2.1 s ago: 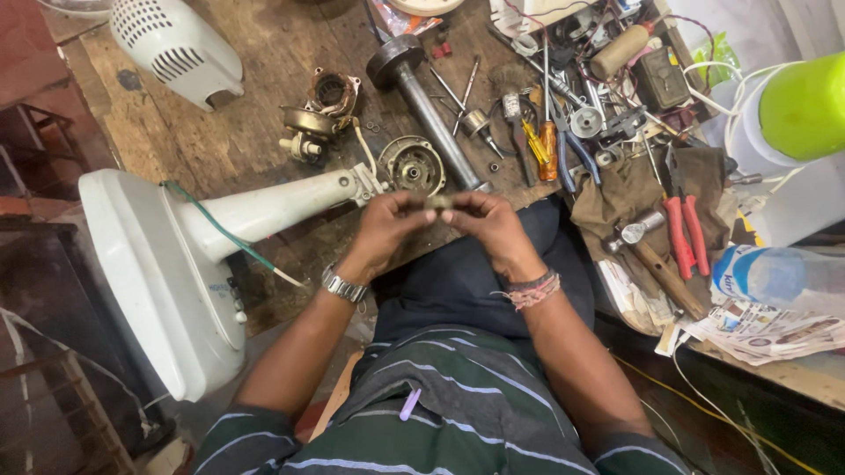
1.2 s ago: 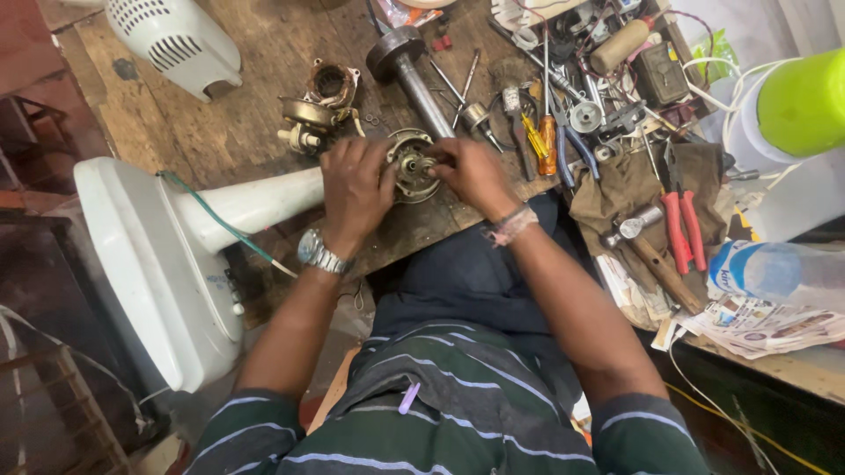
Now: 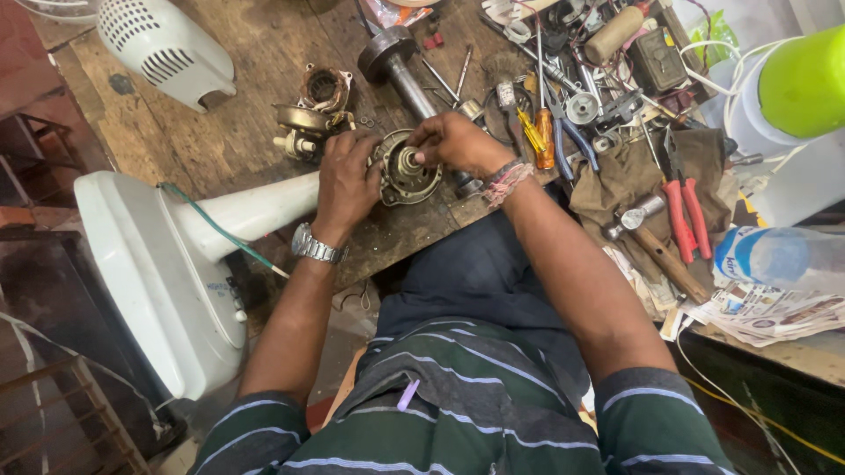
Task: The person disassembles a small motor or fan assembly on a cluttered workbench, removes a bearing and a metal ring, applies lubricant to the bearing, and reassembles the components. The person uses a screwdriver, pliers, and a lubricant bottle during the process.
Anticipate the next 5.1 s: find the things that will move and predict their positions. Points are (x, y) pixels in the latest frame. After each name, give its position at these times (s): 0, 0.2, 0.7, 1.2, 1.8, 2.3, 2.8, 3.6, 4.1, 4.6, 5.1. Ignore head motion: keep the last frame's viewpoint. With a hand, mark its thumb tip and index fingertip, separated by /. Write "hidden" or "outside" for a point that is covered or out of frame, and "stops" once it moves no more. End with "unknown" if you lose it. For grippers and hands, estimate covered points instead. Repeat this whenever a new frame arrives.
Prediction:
left hand: (379, 166)/(378, 138) (379, 165)/(377, 137) (381, 166)/(379, 138) (381, 166)/(381, 141) (381, 168)/(382, 142) (382, 167)/(381, 141) (393, 184)/(383, 144) (394, 156)/(397, 136) (397, 154)/(400, 135) (394, 154)/(395, 130) (398, 157)/(399, 127)
right hand: (416, 157)/(410, 144) (421, 158)/(411, 145) (417, 155)/(406, 153) (417, 160)/(407, 157) (416, 161)/(406, 161) (416, 169)/(406, 159) (416, 163)/(401, 154) (429, 178)/(414, 169) (431, 180)/(414, 171) (419, 179)/(419, 167) (427, 170)/(423, 158)

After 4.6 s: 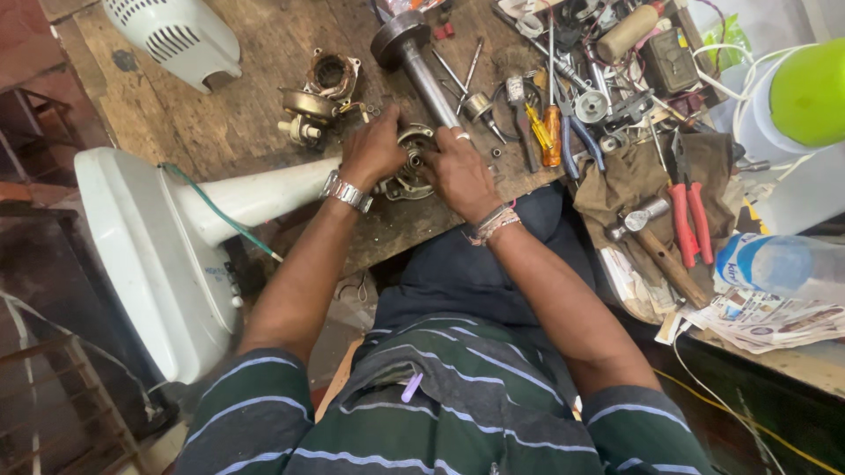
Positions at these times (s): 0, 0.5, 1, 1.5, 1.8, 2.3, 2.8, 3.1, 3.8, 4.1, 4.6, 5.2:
white fan stand with metal motor housing: (207, 219) (208, 214) (194, 212) (207, 205) (209, 202) (209, 212) (208, 212) (200, 222) (205, 213) stops
steel punch tool: hidden hidden hidden hidden hidden hidden hidden hidden hidden hidden (615, 48) (492, 95)
left hand: (399, 145)/(401, 121) (402, 149)/(405, 118) (393, 137)/(392, 104) (408, 139)/(405, 103) (407, 136)/(401, 105) (410, 140)/(411, 113) (417, 141)/(417, 127) (407, 143)/(405, 126) (416, 142)/(413, 127) stops
right hand: (422, 172)/(423, 159) (431, 163)/(427, 151) (452, 189)/(464, 135) (431, 194)/(459, 146) (429, 171)/(456, 121) (420, 185)/(433, 136) (427, 186)/(431, 139) (428, 191)/(422, 151) (560, 80)/(571, 59) (606, 78)/(606, 75) (599, 50)/(622, 47) (486, 97)/(514, 44)

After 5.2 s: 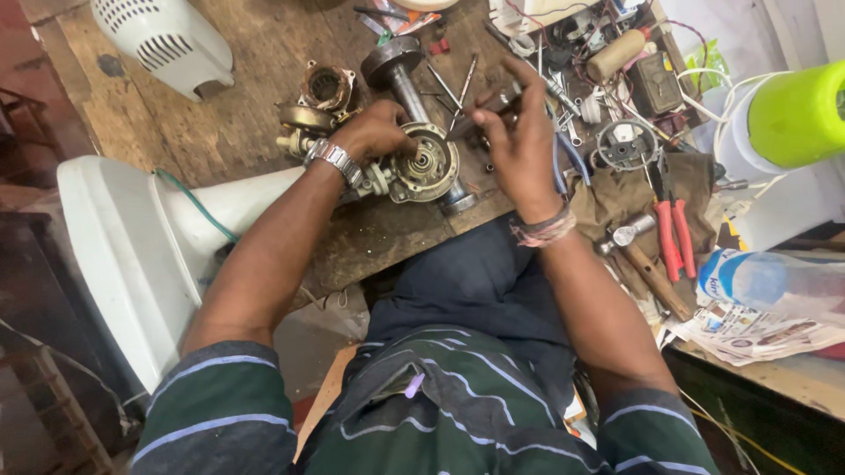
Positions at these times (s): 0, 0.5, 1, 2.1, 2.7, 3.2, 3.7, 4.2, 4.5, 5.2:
white fan stand with metal motor housing: (198, 220) (200, 222) (201, 222) (206, 219) (211, 214) (218, 212) (216, 221) (226, 220) (229, 215) (236, 213)
steel punch tool: (486, 111) (475, 108) (467, 110) (486, 113) (479, 136) (484, 134) (473, 143) (479, 139) (446, 127) (437, 128)
left hand: (414, 153)/(409, 136) (416, 155)/(409, 140) (414, 153)/(411, 140) (422, 150)/(419, 131) (421, 151)/(422, 124) (427, 148)/(412, 109) (432, 184)/(412, 156) (429, 165)/(414, 160) (433, 163)/(422, 158) (446, 164)/(443, 172)
right hand: (479, 112)/(508, 62) (463, 116)/(485, 79) (455, 116)/(473, 73) (461, 122)/(470, 93) (466, 141)/(483, 106) (472, 139)/(491, 102) (460, 147)/(472, 120) (466, 144)/(480, 117) (441, 136)/(441, 101) (437, 137)/(427, 108)

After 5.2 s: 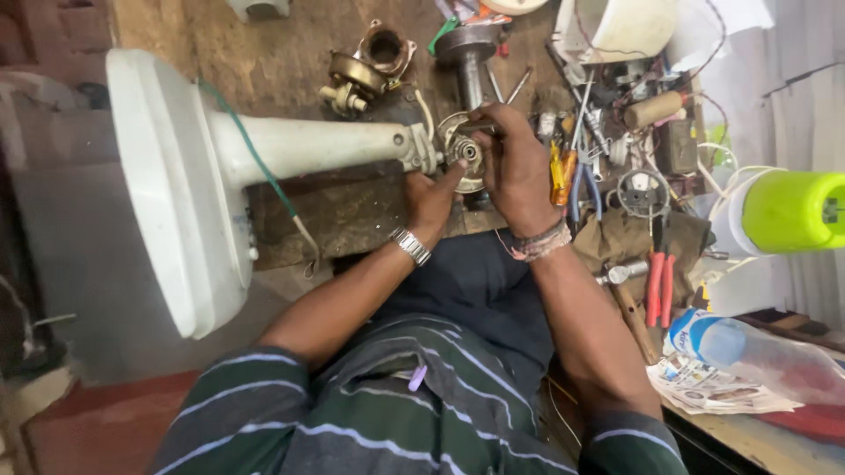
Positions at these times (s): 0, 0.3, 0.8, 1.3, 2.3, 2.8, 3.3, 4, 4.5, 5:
white fan stand with metal motor housing: (243, 150) (245, 151) (237, 153) (228, 152) (261, 147) (237, 160) (248, 155) (255, 154) (239, 153) (239, 154)
steel punch tool: (481, 125) (470, 133) (485, 122) (567, 127) (524, 138) (520, 143) (505, 135) (479, 148) (522, 136) (491, 158)
left hand: (465, 164)/(458, 171) (466, 163)/(457, 178) (460, 169)/(451, 159) (449, 162)/(438, 149) (469, 163)/(462, 156) (459, 171)/(454, 160) (464, 169)/(458, 160) (470, 169)/(463, 156) (462, 173)/(455, 161) (469, 172)/(469, 164)
right hand: (476, 134)/(479, 103) (475, 134)/(474, 106) (482, 132)/(490, 96) (551, 130)/(592, 94) (521, 140)/(541, 121) (511, 144)/(533, 111) (500, 140)/(504, 112) (491, 151)/(488, 119) (509, 147)/(535, 109) (488, 172)/(496, 155)

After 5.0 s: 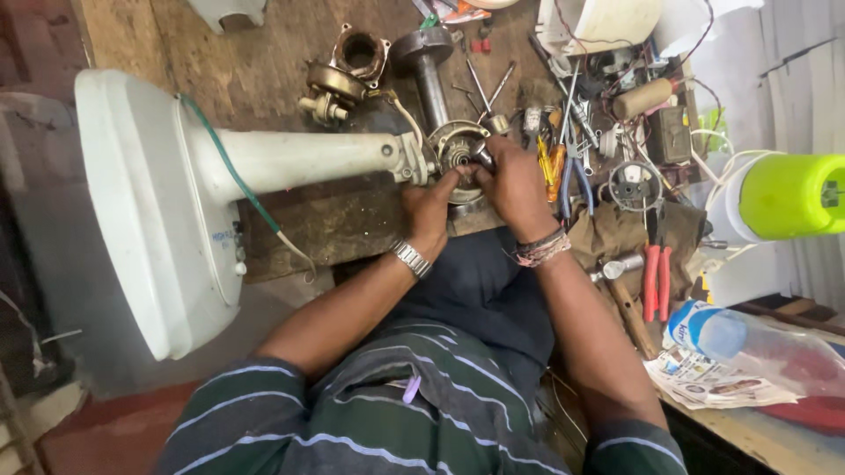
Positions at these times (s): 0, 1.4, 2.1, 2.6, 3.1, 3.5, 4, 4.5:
white fan stand with metal motor housing: (223, 168) (230, 168) (235, 174) (215, 178) (215, 177) (195, 172) (192, 167) (197, 172)
steel punch tool: (481, 156) (487, 139) (479, 137) (499, 156) (531, 156) (602, 169) hidden hidden
lubricant bottle with red cap: (643, 99) (643, 99) (643, 99) (643, 99) (643, 99) (643, 99) (667, 86) (622, 152)
left hand: (459, 172)/(458, 163) (457, 175)/(457, 171) (453, 174)/(453, 177) (441, 177)/(437, 164) (439, 180)/(434, 169) (420, 179)/(419, 170) (411, 174)/(407, 160) (423, 179)/(418, 167)
right hand: (479, 171)/(485, 153) (484, 146)/(478, 113) (487, 144)/(484, 106) (496, 155)/(513, 131) (530, 162)/(549, 145) (597, 172)/(605, 171) (609, 94)/(615, 73) (592, 158)/(655, 138)

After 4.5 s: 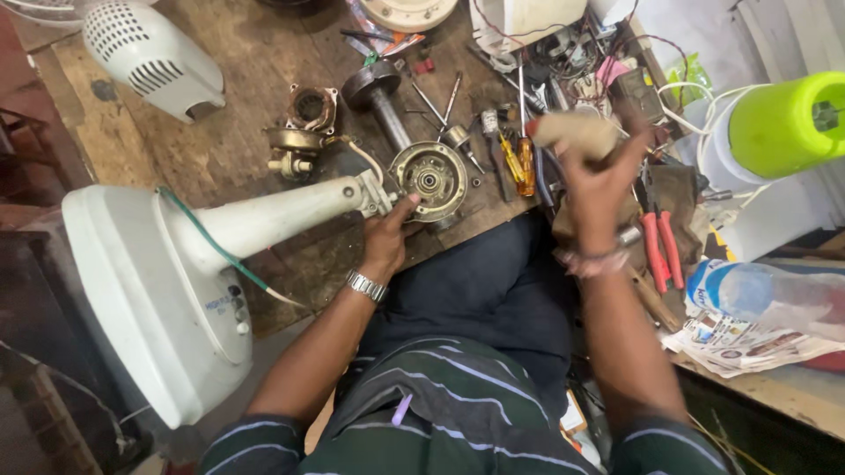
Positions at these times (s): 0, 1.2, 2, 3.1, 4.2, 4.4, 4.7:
lubricant bottle with red cap: (576, 135) (485, 192) (481, 200) (504, 191) (509, 184) stops
right hand: (564, 141)/(622, 106) (473, 199)/(503, 169) (469, 208)/(499, 178) (494, 208)/(528, 191) (423, 227)/(447, 168) (432, 226)/(456, 174) (427, 239)/(436, 173)

